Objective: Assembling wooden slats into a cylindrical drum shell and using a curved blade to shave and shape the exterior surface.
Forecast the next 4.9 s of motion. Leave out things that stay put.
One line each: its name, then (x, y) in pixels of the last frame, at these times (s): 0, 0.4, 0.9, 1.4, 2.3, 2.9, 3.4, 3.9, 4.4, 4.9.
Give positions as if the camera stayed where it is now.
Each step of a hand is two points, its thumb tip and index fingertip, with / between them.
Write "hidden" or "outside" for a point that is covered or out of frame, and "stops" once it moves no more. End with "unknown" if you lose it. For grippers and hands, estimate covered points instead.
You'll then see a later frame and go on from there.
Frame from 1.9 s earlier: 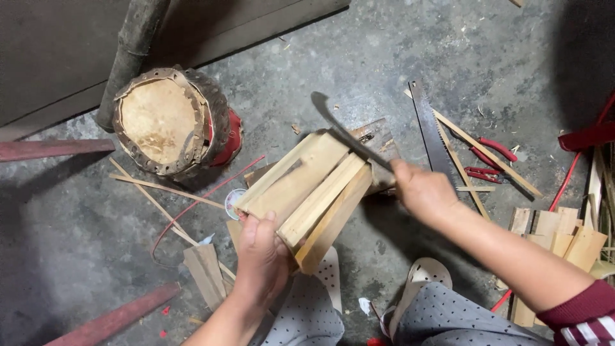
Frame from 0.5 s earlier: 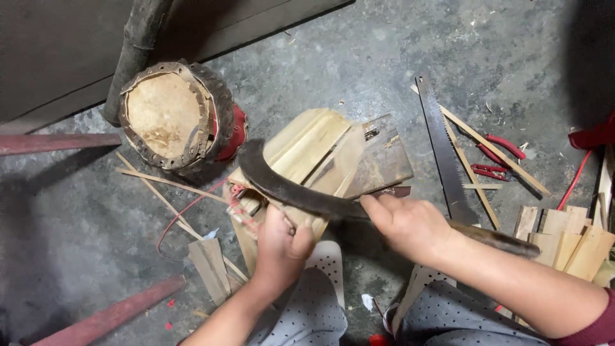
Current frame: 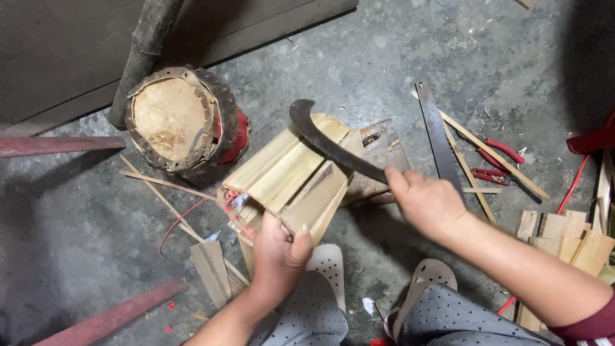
curved billhook blade: (363, 166) (345, 196) (372, 157) (336, 200) (354, 184) (351, 190) (381, 146) (351, 192) (373, 156) (350, 193)
left hand: (305, 227)/(294, 222) (305, 226)/(295, 218) (311, 233)/(301, 215) (313, 229)/(301, 211) (311, 230)/(299, 211) (310, 231)/(302, 204) (309, 241)/(303, 210) (309, 234)/(303, 201) (307, 239)/(295, 207) (306, 232)/(295, 204)
right hand: (404, 194)/(390, 167) (389, 211)/(371, 187) (404, 186)/(397, 162) (377, 207)/(361, 187) (387, 205)/(380, 185) (386, 207)/(376, 186) (417, 180)/(406, 151) (392, 208)/(376, 187) (408, 192)/(398, 160) (391, 214)/(378, 193)

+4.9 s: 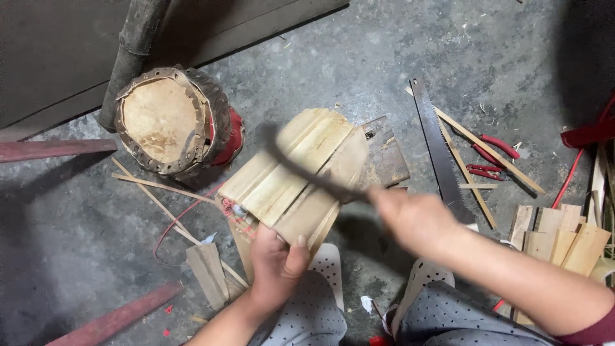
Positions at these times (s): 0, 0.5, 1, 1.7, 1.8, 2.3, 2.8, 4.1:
wooden slat drum shell: (296, 178) (299, 176) (306, 176) (304, 181) (300, 189) (296, 183) (330, 189) (331, 181)
curved billhook blade: (346, 193) (345, 209) (336, 225) (337, 221) (360, 175) (368, 167) (431, 123) (449, 142)
left hand: (301, 235)/(290, 206) (303, 233)/(298, 211) (306, 232)/(318, 240) (316, 234)/(324, 229) (307, 237)/(302, 214) (301, 239)/(290, 208) (322, 266)/(317, 256) (302, 262)/(319, 237)
right hand: (388, 214)/(374, 192) (394, 218)/(370, 197) (382, 223)/(361, 207) (385, 214)/(365, 202) (399, 190)/(392, 176) (404, 194)/(393, 171) (409, 157)/(397, 161) (426, 184)/(431, 206)

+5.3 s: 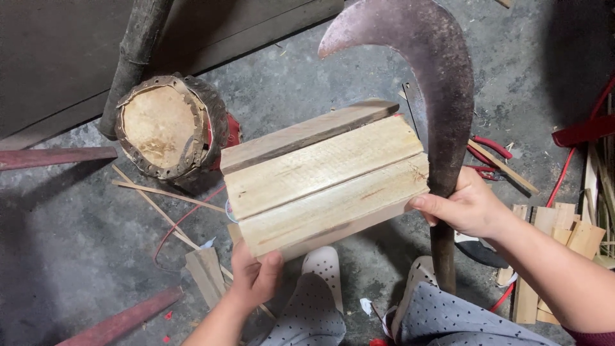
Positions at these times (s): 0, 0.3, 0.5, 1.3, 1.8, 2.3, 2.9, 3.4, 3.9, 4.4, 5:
wooden slat drum shell: (325, 180) (333, 180) (337, 180) (333, 180) (331, 192) (329, 196) (328, 194) (305, 182) (313, 186) (312, 187) (305, 194)
curved billhook blade: (448, 149) (456, 154) (456, 153) (459, 157) (452, 158) (442, 162) (437, 158) (349, 219) (335, 233) (345, 224) (398, 154)
left hand: (273, 255)/(285, 234) (241, 244)/(288, 207) (244, 222)/(281, 213) (246, 223)/(273, 199) (217, 238)/(290, 200) (274, 252)/(288, 212) (276, 242)/(285, 204) (286, 222)/(279, 196) (288, 233)/(303, 214) (284, 229)/(295, 200) (272, 240)/(280, 192)
right hand: (417, 202)/(415, 208) (421, 204)/(428, 217) (423, 204)/(435, 221) (422, 208)/(426, 215) (422, 210)/(420, 209) (418, 210)/(409, 202) (415, 203)/(427, 212) (384, 231)/(373, 208) (378, 241)/(365, 220) (391, 222)/(379, 210) (433, 181)/(432, 169)

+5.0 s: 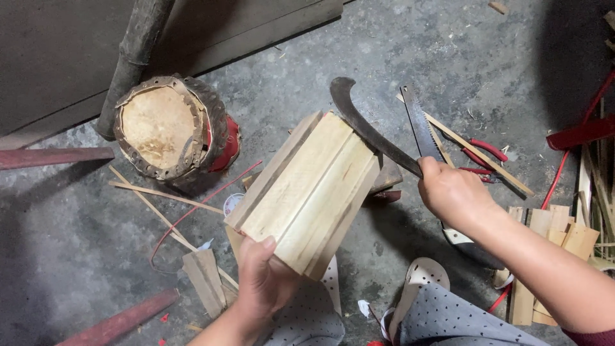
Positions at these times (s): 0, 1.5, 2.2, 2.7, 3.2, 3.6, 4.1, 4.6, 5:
wooden slat drum shell: (306, 194) (314, 196) (312, 196) (312, 201) (321, 190) (322, 198) stops
curved billhook blade: (397, 156) (393, 162) (381, 178) (357, 220) (349, 227) (386, 165) (363, 208) (371, 194) (370, 197)
left hand: (273, 239)/(281, 192) (274, 238)/(281, 192) (275, 237)/(282, 194) (286, 230)/(295, 203) (277, 227)/(285, 194) (277, 229)/(290, 195) (275, 230)/(289, 197) (275, 232)/(288, 199) (278, 233)/(290, 199)
right hand: (431, 183)/(430, 171) (422, 191)/(420, 180) (415, 203)/(411, 183) (385, 232)/(380, 210) (389, 231)/(381, 218) (415, 189)/(419, 180) (406, 218)/(400, 207) (410, 215)/(407, 200) (409, 213)/(402, 198)

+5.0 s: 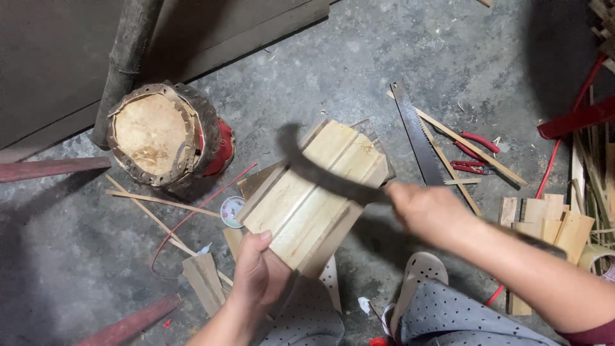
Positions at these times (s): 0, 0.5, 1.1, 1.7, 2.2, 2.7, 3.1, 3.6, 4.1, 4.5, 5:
wooden slat drum shell: (315, 197) (308, 200) (326, 202) (325, 196) (328, 188) (334, 180) (333, 192) (336, 171) (334, 194) (309, 183) (295, 180)
curved billhook blade: (363, 194) (435, 129) (439, 158) (459, 163) (475, 163) (490, 158) (496, 155) (502, 151) (475, 138) (363, 220) (339, 247)
left hand: (270, 233)/(282, 200) (286, 263)/(293, 226) (307, 295)/(321, 255) (298, 285)/(301, 250) (286, 262)/(293, 235) (227, 268)/(299, 210) (237, 254)/(281, 202) (219, 252)/(280, 197) (285, 264)/(304, 210) (283, 235)/(281, 197) (284, 235)/(280, 199)
right hand: (402, 208)/(395, 194) (428, 164)/(419, 158) (420, 207)/(428, 199) (428, 225)/(430, 223) (437, 222)/(456, 231) (440, 218)/(425, 198) (442, 217)/(430, 193) (440, 213)/(429, 179) (432, 191)/(429, 183) (403, 237)/(386, 211) (388, 244)/(371, 229)

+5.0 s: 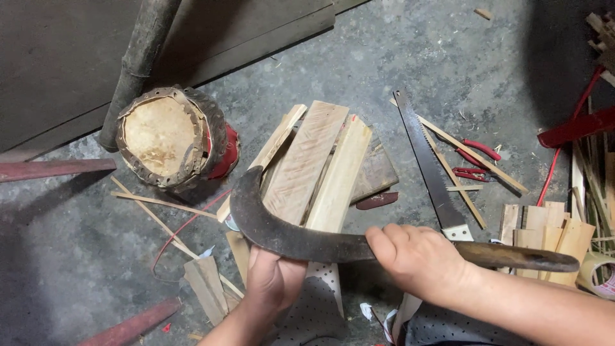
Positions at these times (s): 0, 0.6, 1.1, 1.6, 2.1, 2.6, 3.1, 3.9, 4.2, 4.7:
wooden slat drum shell: (303, 181) (299, 183) (311, 181) (310, 183) (310, 189) (304, 196) (296, 181) (296, 184) (294, 193) (290, 189)
curved billhook blade: (344, 248) (369, 183) (351, 237) (353, 221) (357, 221) (412, 139) (338, 258) (349, 227) (382, 160) (390, 153)
left hand: (292, 234)/(288, 199) (288, 241)/(283, 194) (291, 245)/(292, 211) (293, 240)/(292, 203) (288, 241)/(284, 199) (261, 259)/(271, 197) (279, 241)/(272, 211) (293, 251)/(295, 209) (282, 249)/(281, 206) (300, 265)/(292, 215)
right hand: (393, 246)/(376, 231) (407, 187)/(403, 181) (400, 227)/(384, 221) (392, 211)/(382, 204) (400, 213)/(390, 205) (443, 177)/(440, 152) (385, 246)/(371, 240) (391, 207)/(377, 203) (423, 171)/(417, 162) (411, 177)/(414, 177)

